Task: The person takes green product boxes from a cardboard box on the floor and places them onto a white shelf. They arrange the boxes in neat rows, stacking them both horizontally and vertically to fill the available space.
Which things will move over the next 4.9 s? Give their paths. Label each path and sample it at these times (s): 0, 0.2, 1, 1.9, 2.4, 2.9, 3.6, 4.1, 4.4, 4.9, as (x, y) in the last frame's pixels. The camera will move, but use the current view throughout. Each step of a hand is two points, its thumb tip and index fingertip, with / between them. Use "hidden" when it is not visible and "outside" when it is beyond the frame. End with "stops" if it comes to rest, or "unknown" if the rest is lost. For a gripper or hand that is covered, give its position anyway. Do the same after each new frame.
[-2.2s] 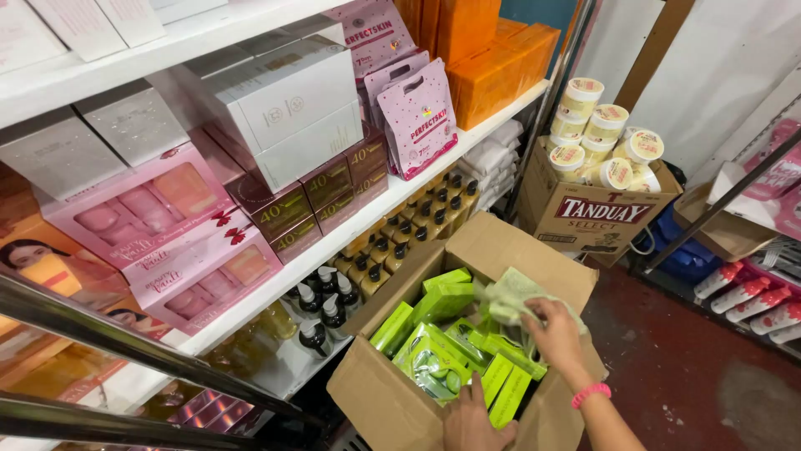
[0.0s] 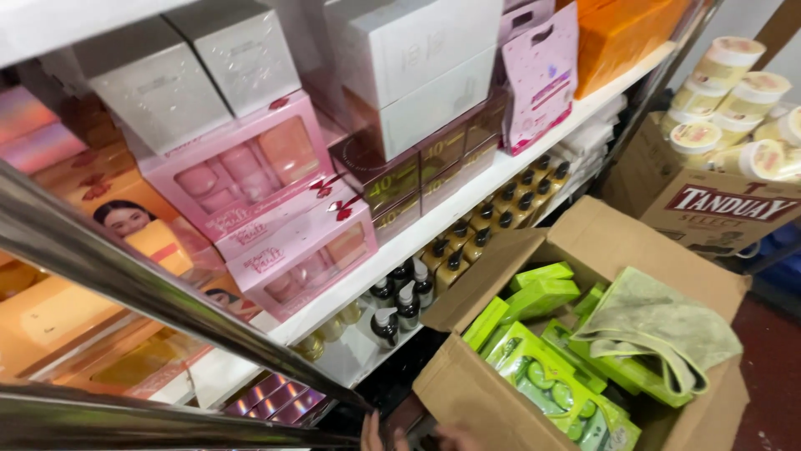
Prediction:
pale green cloth: (651, 326) (651, 326) (651, 326) (651, 326) (651, 326) (651, 326) (651, 326) (644, 309) (580, 297) (436, 268)
green product box: (541, 380) (541, 380) (525, 362) (421, 415) (432, 449) outside hidden hidden hidden hidden
left hand: (401, 417)/(383, 403) (461, 379)/(448, 355) (536, 357)/(494, 332) (386, 392)/(399, 384) unknown
right hand: (470, 406)/(462, 405) (531, 392)/(548, 373) (518, 387)/(537, 368) (439, 434)/(467, 376) unknown

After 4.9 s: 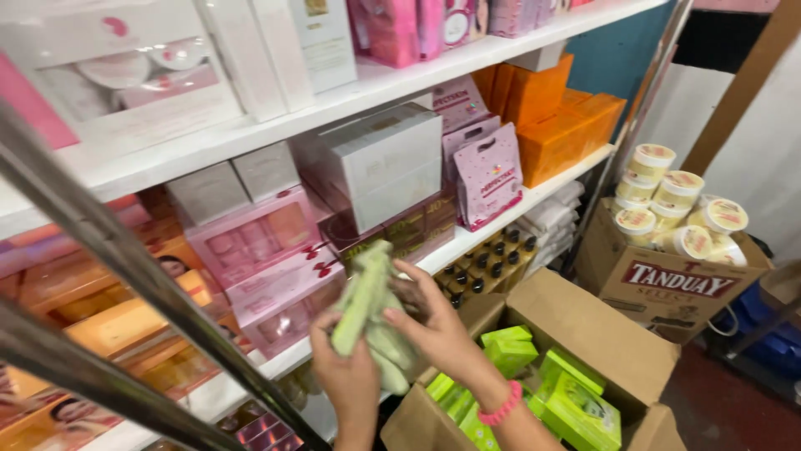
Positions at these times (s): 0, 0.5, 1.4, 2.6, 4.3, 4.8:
pale green cloth: (373, 319) (266, 285) (307, 324) stops
green product box: outside outside outside (501, 424) outside hidden
left hand: (361, 329)/(338, 313) (295, 296)/(266, 262) (501, 403)/(481, 364) (478, 404)/(482, 398) outside unknown
right hand: (393, 305)/(393, 269) (307, 308)/(285, 276) (574, 443)/(577, 380) (594, 439)/(590, 396) unknown

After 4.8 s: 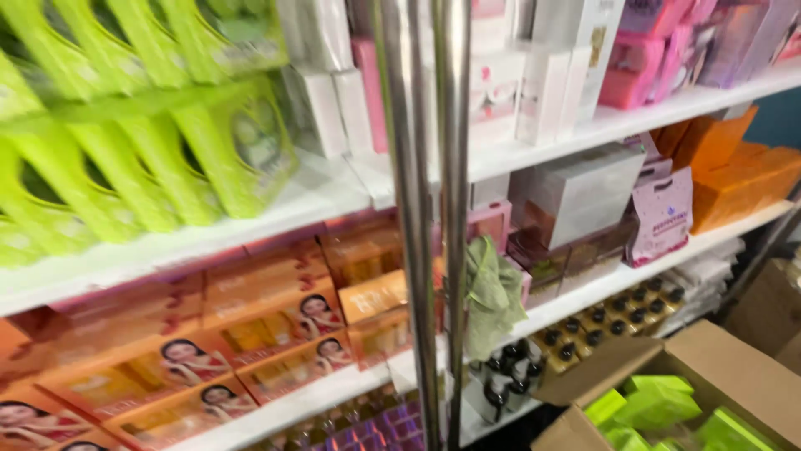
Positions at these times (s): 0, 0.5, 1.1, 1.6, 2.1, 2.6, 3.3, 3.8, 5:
green product box: (244, 144) (244, 144) (244, 144) (244, 144) (244, 144) (244, 144) (255, 164) (267, 159) (283, 167)

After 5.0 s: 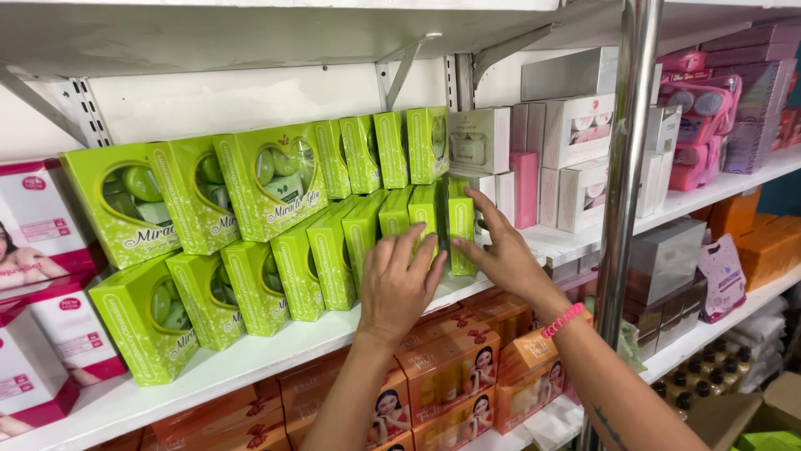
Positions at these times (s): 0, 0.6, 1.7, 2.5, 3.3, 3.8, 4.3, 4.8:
pair of green product boxes: (250, 184) (250, 184) (250, 184) (236, 183) (550, 201) (532, 210) (534, 211) (521, 212)
left hand: (444, 258)/(430, 237) (478, 245)/(442, 227) (282, 211)/(238, 185) (245, 217)/(189, 189) (543, 237)/(508, 214) (528, 244)/(491, 229) (518, 282)/(506, 228) (202, 207)/(129, 180)
right hand: (451, 242)/(466, 187) (482, 237)/(483, 192) (446, 244)/(461, 178) (260, 234)/(280, 123) (543, 246)/(605, 164) (541, 248)/(566, 184) (514, 226)/(534, 173) (484, 231)/(533, 178)

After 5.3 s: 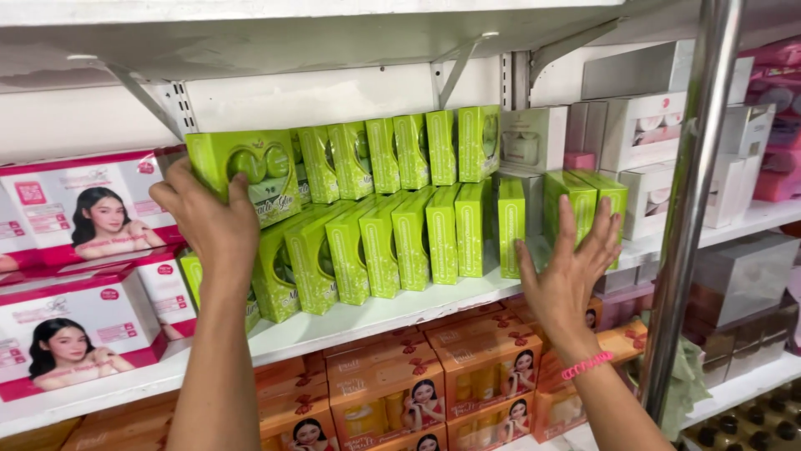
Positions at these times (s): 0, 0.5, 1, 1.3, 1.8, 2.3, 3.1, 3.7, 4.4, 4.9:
green product box: (511, 225) (508, 214) (504, 203) (510, 207) (497, 228) (548, 380) outside hidden hidden hidden
pair of green product boxes: (584, 213) (601, 207) (598, 203) (606, 208) (601, 225) (659, 351) outside outside outside outside
green product box: (247, 175) (522, 190) (538, 210) (543, 212) (531, 233) (583, 402) outside hidden hidden hidden
left hand: (236, 184)/(185, 163) (540, 228)/(486, 201) (562, 225)/(519, 215) (567, 233)/(498, 209) (563, 254)/(489, 239) (577, 378)/(549, 380) outside outside outside outside
right hand: (518, 245)/(567, 197) (566, 235)/(644, 182) (574, 240)/(649, 185) (575, 244)/(654, 194) (582, 286)/(650, 211) (656, 435)/(671, 320) outside outside outside outside

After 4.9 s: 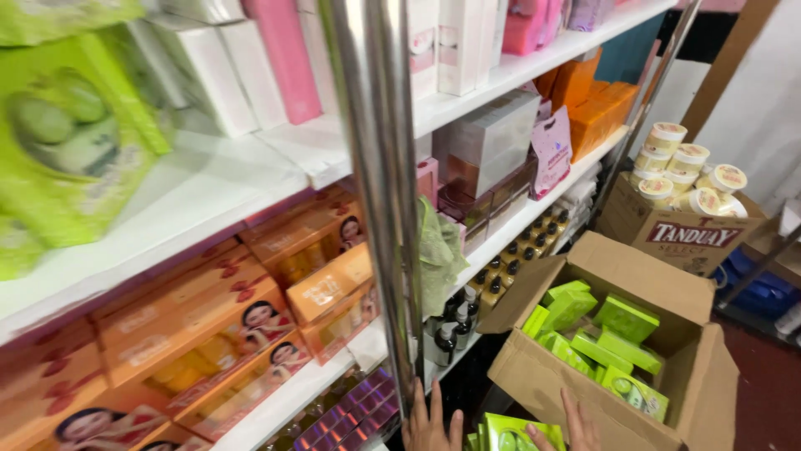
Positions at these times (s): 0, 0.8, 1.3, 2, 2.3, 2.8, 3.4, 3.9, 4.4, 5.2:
green product box: outside outside outside outside outside outside (69, 62) outside stops
green product box: (75, 138) (75, 138) (75, 138) (75, 138) (75, 138) (75, 138) (75, 138) (90, 127) (161, 130) (287, 87)
pair of green product boxes: outside outside outside outside outside outside outside outside outside (105, 129)
left hand: (458, 410)/(434, 379) outside/(467, 417) outside outside outside (50, 148)/outside (45, 174)/outside outside outside (209, 197)/outside
right hand: (530, 428)/(566, 392) outside/(560, 442) outside/(187, 404) outside outside outside (138, 85)/(146, 4) (11, 108)/(41, 28) (127, 137)/(162, 45) (241, 123)/(298, 50)

